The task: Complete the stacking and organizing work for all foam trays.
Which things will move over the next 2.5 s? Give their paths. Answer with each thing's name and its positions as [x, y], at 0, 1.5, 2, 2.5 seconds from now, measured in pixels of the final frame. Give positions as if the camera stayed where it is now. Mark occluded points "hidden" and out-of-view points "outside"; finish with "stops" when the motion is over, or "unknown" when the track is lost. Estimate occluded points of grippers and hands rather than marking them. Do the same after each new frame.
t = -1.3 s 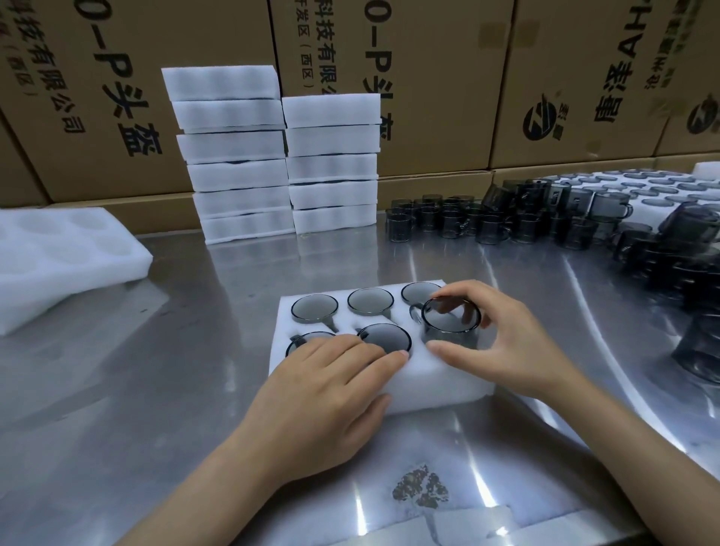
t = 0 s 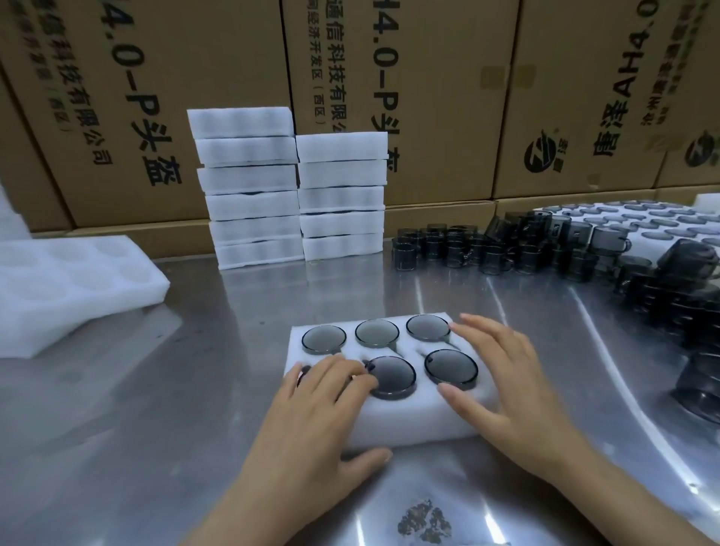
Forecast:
white foam tray with six cups: [389, 381] hidden hidden [349, 119]

